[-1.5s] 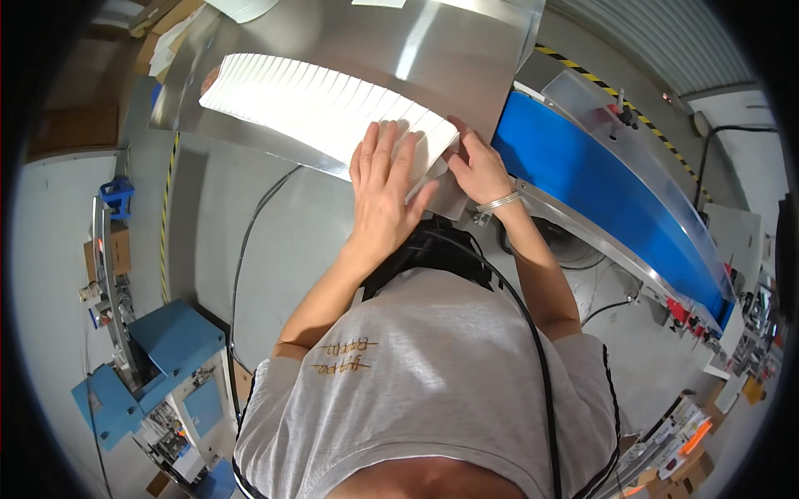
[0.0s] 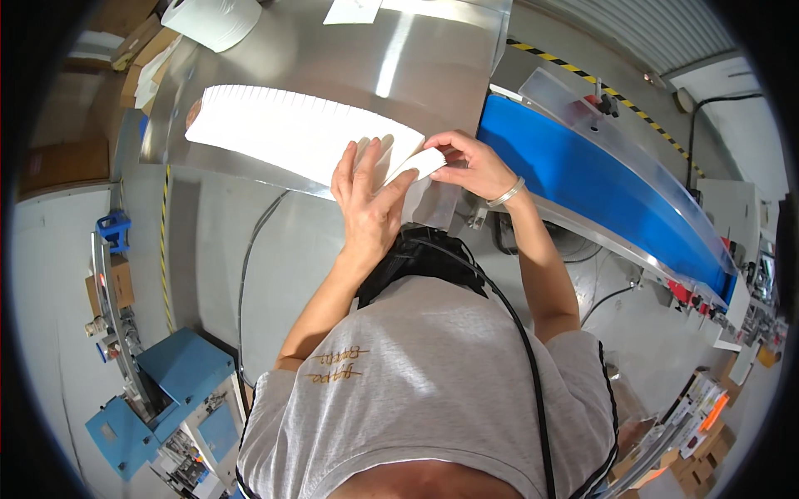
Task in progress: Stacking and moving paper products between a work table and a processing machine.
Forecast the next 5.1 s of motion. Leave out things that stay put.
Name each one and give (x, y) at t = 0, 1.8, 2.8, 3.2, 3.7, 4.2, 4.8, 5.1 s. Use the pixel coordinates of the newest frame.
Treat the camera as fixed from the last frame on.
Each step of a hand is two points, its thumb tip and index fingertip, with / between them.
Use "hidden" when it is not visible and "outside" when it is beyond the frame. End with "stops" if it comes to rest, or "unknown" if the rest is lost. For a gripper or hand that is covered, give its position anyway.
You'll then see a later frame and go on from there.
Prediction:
flat white paper box: (418, 166) (688, 251) (688, 251) hidden hidden hidden hidden hidden
flat white paper box: hidden (360, 175) (674, 249) (674, 249) (674, 249) (674, 249) hidden hidden
flat white paper box: hidden hidden (429, 159) (704, 252) stops
flat white paper box: hidden hidden hidden (384, 156) (496, 134) (663, 210) stops
flat white paper box: hidden hidden hidden hidden (372, 149) (363, 144) (483, 129) (677, 243)
left hand: (401, 189)/(410, 174) (382, 180)/(393, 162) (356, 163)/(359, 138) (357, 165)/(364, 147) (348, 159)/(350, 137) (346, 162)/(354, 142) (336, 157)/(338, 135) (340, 159)/(347, 143)
right hand: (435, 172)/(429, 146) (448, 164)/(447, 125) (456, 138)/(461, 130) (521, 142)/(541, 120) (516, 132)/(527, 134) (393, 152)/(394, 116) (514, 127)/(518, 136) (516, 137)/(534, 119)

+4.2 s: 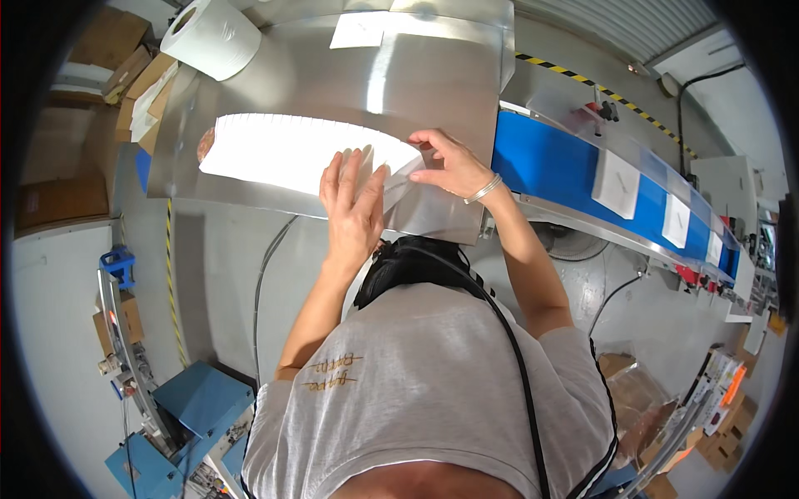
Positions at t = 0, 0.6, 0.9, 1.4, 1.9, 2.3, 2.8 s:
flat white paper box: (404, 173) (509, 150) (688, 240) stops
flat white paper box: hidden (393, 174) (393, 174) (507, 151) (614, 203) stops
flat white paper box: hidden hidden hidden (385, 168) (396, 166) (539, 150) (620, 187)
flat white paper box: hidden hidden hidden hidden hidden (373, 166) (395, 162)
left hand: (375, 189)/(383, 169) (365, 185)/(367, 163) (369, 187)/(376, 170) (355, 182)/(360, 159) (367, 185)/(371, 159) (346, 177)/(351, 157) (352, 175)/(346, 151)
right hand: (418, 176)/(415, 140) (526, 141)/(529, 149) (529, 151)/(544, 132) (520, 141)/(526, 143) (410, 174)/(403, 141) (555, 142)/(569, 141) (417, 154)/(415, 133)

